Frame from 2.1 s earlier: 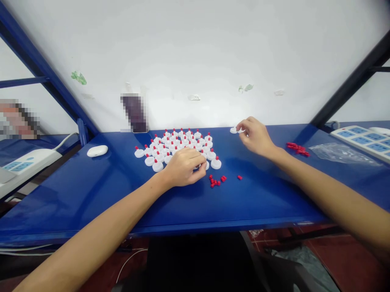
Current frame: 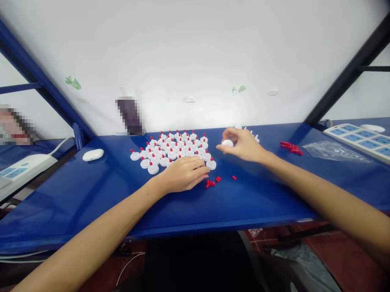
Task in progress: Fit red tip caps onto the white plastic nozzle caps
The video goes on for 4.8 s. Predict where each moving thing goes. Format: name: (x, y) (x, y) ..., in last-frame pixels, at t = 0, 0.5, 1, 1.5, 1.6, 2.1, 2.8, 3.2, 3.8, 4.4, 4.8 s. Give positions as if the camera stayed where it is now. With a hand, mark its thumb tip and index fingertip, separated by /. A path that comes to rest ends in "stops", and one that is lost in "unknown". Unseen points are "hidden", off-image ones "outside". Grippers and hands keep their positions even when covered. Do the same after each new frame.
white plastic nozzle cap: (227, 144) (213, 160) (214, 161) (214, 161) (214, 158) (215, 155) (213, 153) (212, 157) (215, 151) (217, 147) (218, 145)
left hand: (207, 175)/(209, 173) (207, 164)/(213, 162) (207, 164)/(212, 159) (202, 161)/(203, 165) (203, 162)/(204, 164) (202, 158)/(204, 158) (202, 155)/(203, 154) (201, 156)/(201, 157) (202, 159)/(203, 159) (205, 162)/(201, 163) (204, 168)/(210, 166)
right hand: (217, 148)/(224, 142) (206, 169)/(208, 169) (207, 165)/(204, 171) (207, 172)/(205, 162) (207, 170)/(206, 160) (208, 162)/(208, 157) (208, 157)/(207, 152) (205, 165)/(203, 159) (211, 153)/(206, 152) (225, 133)/(225, 139) (217, 141)/(222, 148)

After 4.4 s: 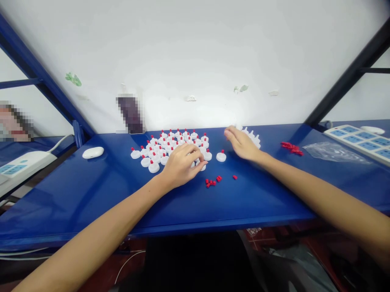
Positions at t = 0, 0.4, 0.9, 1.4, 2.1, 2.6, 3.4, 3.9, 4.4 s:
white nozzle cap with red tip: (221, 157) (221, 157) (221, 157) (221, 157) (221, 157) (204, 164) (198, 160) stops
left hand: (206, 161)/(202, 163) (206, 167)/(211, 165) (203, 169)/(211, 167) (198, 165)/(206, 164) (195, 154)/(200, 152) (205, 174)/(210, 176) (201, 173)/(208, 177) stops
right hand: (226, 132)/(227, 138) (219, 140)/(223, 148) (218, 144)/(219, 142) (218, 148)/(214, 143) (227, 152)/(230, 154) (211, 162)/(213, 168) (249, 122)/(243, 120) (239, 122)/(230, 125) (248, 118)/(235, 120)

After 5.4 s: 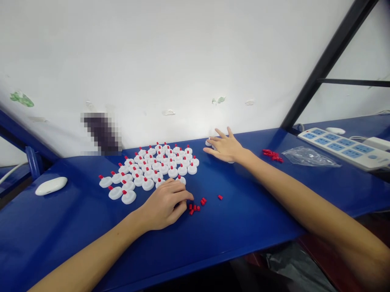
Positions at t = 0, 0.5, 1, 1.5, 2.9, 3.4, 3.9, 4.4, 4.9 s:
white plastic nozzle cap: (208, 143) (199, 149) (196, 161) (190, 178) (188, 185) (179, 188) (171, 198) (174, 203) (180, 201)
small red tip cap: hidden hidden (190, 207) (180, 172) (184, 176) hidden hidden hidden hidden
left hand: (185, 198)/(194, 202) (186, 205)/(196, 207) (188, 206)/(193, 208) (178, 177)/(182, 172) (191, 192)/(190, 171) (181, 187)/(187, 173) (177, 194)/(174, 198) (178, 200)/(179, 202) (186, 200)/(184, 201)
right hand: (204, 150)/(206, 144) (203, 158)/(196, 151) (203, 164)/(194, 158) (197, 178)/(186, 179) (191, 185)/(190, 185) (186, 195)/(182, 190) (188, 197)/(186, 191) (190, 192)/(209, 191) (189, 209)/(192, 191)

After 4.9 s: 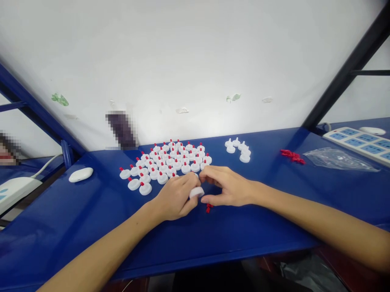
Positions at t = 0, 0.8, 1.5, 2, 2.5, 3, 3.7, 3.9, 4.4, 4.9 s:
white plastic nozzle cap: (196, 193) (209, 212) (189, 187) (181, 185) (181, 177) stops
white plastic nozzle cap: (230, 149) (230, 149) (230, 149) (229, 150) (226, 157) (219, 163) (201, 179) (204, 172) (218, 176) (216, 168)
small red tip cap: hidden hidden (183, 214) (183, 214) (183, 214) (183, 214) (183, 214) (183, 214) (188, 207) (194, 200)
left hand: (200, 194)/(198, 195) (215, 219)/(213, 209) (190, 185)/(195, 184) (188, 183)/(194, 176) (194, 192)/(199, 178) (184, 182)/(190, 175) (196, 195)/(184, 202) (194, 194)/(180, 202) (186, 219)/(181, 217) (201, 207)/(199, 209)
right hand: (202, 203)/(205, 187) (205, 226)/(189, 190) (207, 184)/(207, 180) (225, 151)/(225, 144) (227, 150)/(226, 148) (222, 158)/(218, 158) (210, 178)/(202, 178) (212, 173)/(205, 173) (217, 173)/(213, 172) (212, 171)/(219, 171)

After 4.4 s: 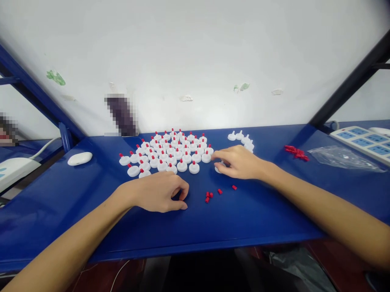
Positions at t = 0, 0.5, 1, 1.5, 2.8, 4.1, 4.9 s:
white plastic nozzle cap: (219, 167) (217, 159) (205, 159) (205, 175) (203, 175) (204, 188) (206, 191)
small red tip cap: (187, 195) (193, 188) (195, 176) (196, 164) (200, 165) hidden hidden
left hand: (185, 206)/(179, 205) (200, 196)/(198, 198) (199, 173)/(200, 175) (196, 164)/(198, 167) (200, 183)/(203, 167) (210, 192)/(202, 185) (209, 195)/(201, 189)
right hand: (218, 164)/(213, 163) (213, 162)/(220, 162) (206, 167)/(202, 156) (202, 183)/(212, 181) (202, 183)/(208, 183) (208, 193)/(202, 177) (211, 194)/(207, 181)

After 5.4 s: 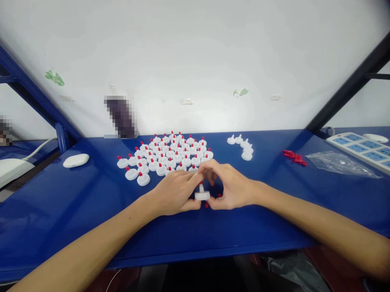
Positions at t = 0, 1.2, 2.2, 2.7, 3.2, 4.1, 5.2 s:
white plastic nozzle cap: (202, 195) (211, 172) (204, 170) (204, 170) (204, 170) (204, 170) hidden
small red tip cap: (200, 183) (212, 166) (205, 165) (205, 165) (205, 165) (205, 165) hidden
white plastic nozzle cap: (231, 140) (231, 140) (228, 141) (219, 146) (215, 152) (212, 160) (216, 179)
small red tip cap: hidden (208, 199) (208, 199) (208, 199) (208, 199) (208, 200) (201, 177)
left hand: (202, 197)/(199, 188) (197, 181)/(187, 194) (197, 192)/(186, 203) (204, 193)/(196, 198) (205, 199)/(211, 198) (205, 201)/(211, 202) (199, 179)/(201, 176)
right hand: (211, 198)/(198, 175) (213, 172)/(214, 174) (229, 149)/(225, 143) (222, 153)/(217, 147) (223, 152)/(214, 151) (215, 163)/(207, 162) (219, 177)/(212, 182)

